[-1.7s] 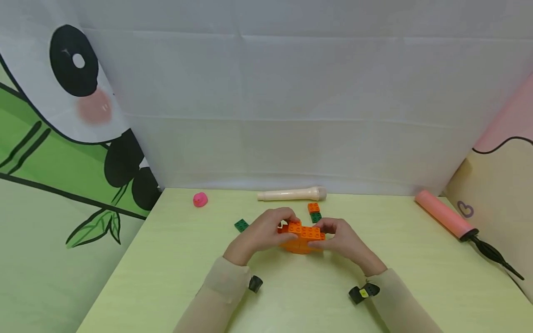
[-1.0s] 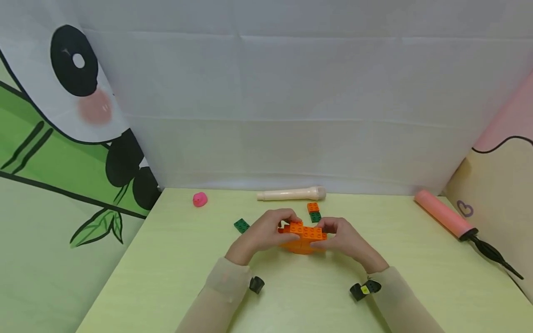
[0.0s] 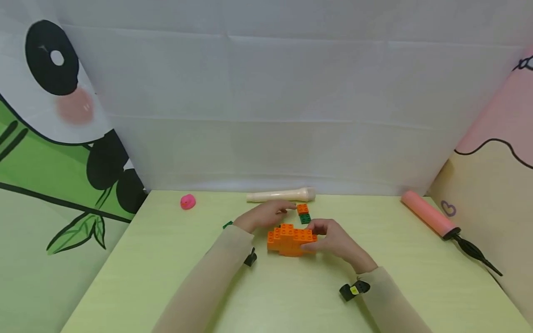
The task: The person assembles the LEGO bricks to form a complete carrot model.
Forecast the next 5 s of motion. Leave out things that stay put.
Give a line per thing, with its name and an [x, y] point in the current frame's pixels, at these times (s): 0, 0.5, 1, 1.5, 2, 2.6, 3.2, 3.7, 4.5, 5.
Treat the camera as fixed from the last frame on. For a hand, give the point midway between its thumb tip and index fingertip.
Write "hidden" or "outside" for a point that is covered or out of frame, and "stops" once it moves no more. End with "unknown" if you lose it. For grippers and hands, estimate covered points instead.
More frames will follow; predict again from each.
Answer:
small orange LEGO brick: [302, 209] [300, 209] [287, 215] [286, 215] [289, 206] [302, 230] stops
left hand: [282, 211] [285, 215] [279, 212] [280, 216] [285, 208] [296, 231] [295, 231] [295, 233] [295, 235] [282, 237]

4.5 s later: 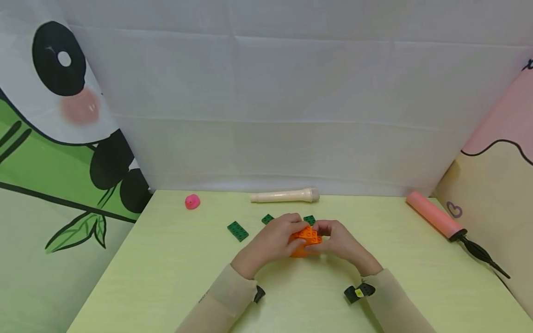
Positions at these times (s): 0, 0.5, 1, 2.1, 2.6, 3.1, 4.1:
orange LEGO carrot body: [303, 245] [299, 243] [300, 243] [298, 250] [296, 254] [294, 259] [296, 253]
small orange LEGO brick: [306, 232] [305, 231] [305, 232] [303, 238] [301, 243] [300, 248] [301, 241]
green LEGO brick: [310, 220] [310, 220] [310, 220] [316, 234] [318, 244] [321, 253] [314, 238]
left hand: [299, 235] [287, 237] [284, 239] [281, 245] unknown
right hand: [301, 243] [300, 244] [308, 235] [312, 235] [309, 243] [311, 253] [302, 239]

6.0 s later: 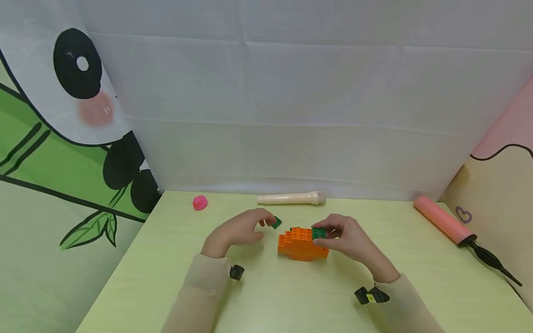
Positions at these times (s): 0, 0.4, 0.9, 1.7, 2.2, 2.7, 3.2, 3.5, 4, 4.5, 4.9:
green LEGO brick: [239, 233] [239, 233] [243, 232] [260, 220] [285, 229] [289, 230] [292, 227] [292, 227] [293, 229] [291, 229] [290, 233]
left hand: [260, 226] [239, 227] [235, 230] [258, 224] [283, 233] [287, 234] [289, 230] [289, 231] [289, 231] [288, 230] [262, 216]

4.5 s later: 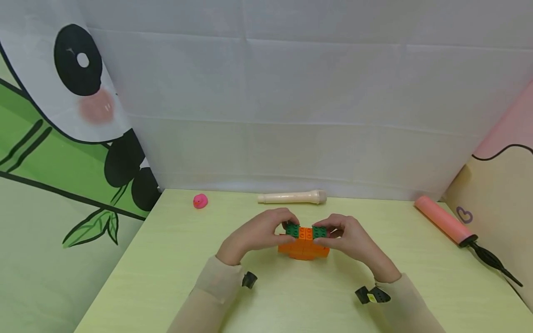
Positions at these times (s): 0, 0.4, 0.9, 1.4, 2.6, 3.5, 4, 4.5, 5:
green LEGO brick: [248, 240] [248, 240] [248, 240] [248, 237] [272, 218] [305, 232] stops
left hand: [289, 232] [263, 217] [242, 231] [242, 235] [269, 221] [300, 234] [300, 237] stops

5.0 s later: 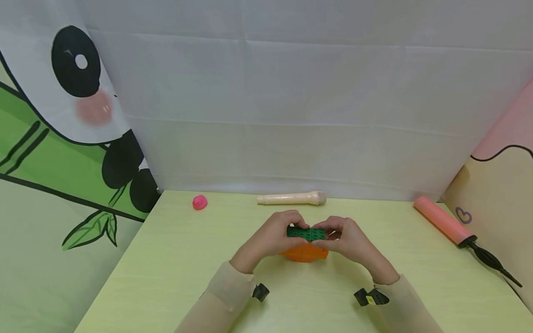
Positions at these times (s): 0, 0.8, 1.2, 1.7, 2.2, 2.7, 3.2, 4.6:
green LEGO brick: [319, 235] [318, 235] [314, 237] [313, 239] [314, 240] [314, 239] [314, 238] [308, 229]
green LEGO brick: [306, 234] [305, 234] [301, 237] [300, 238] [301, 238] [301, 238] [300, 236] [296, 228]
green LEGO brick: hidden hidden hidden hidden hidden [305, 225] [314, 220] [319, 226]
left hand: [300, 236] [297, 236] [289, 241] [288, 241] [289, 241] [289, 241] [289, 240] [289, 234]
right hand: [305, 237] [304, 237] [302, 237] [287, 231] [284, 231] [289, 227] [301, 220] [307, 228]

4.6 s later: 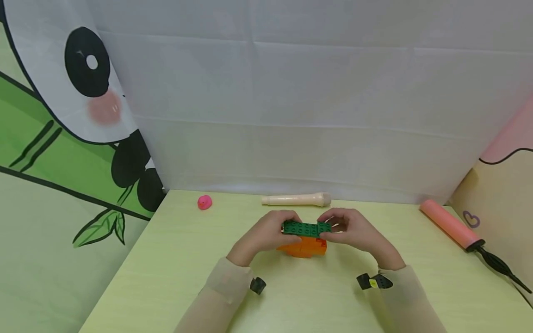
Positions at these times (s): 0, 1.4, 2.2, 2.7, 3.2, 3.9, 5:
left hand: [293, 234] [293, 234] [294, 230] [271, 220] [267, 228] [264, 230] [279, 221]

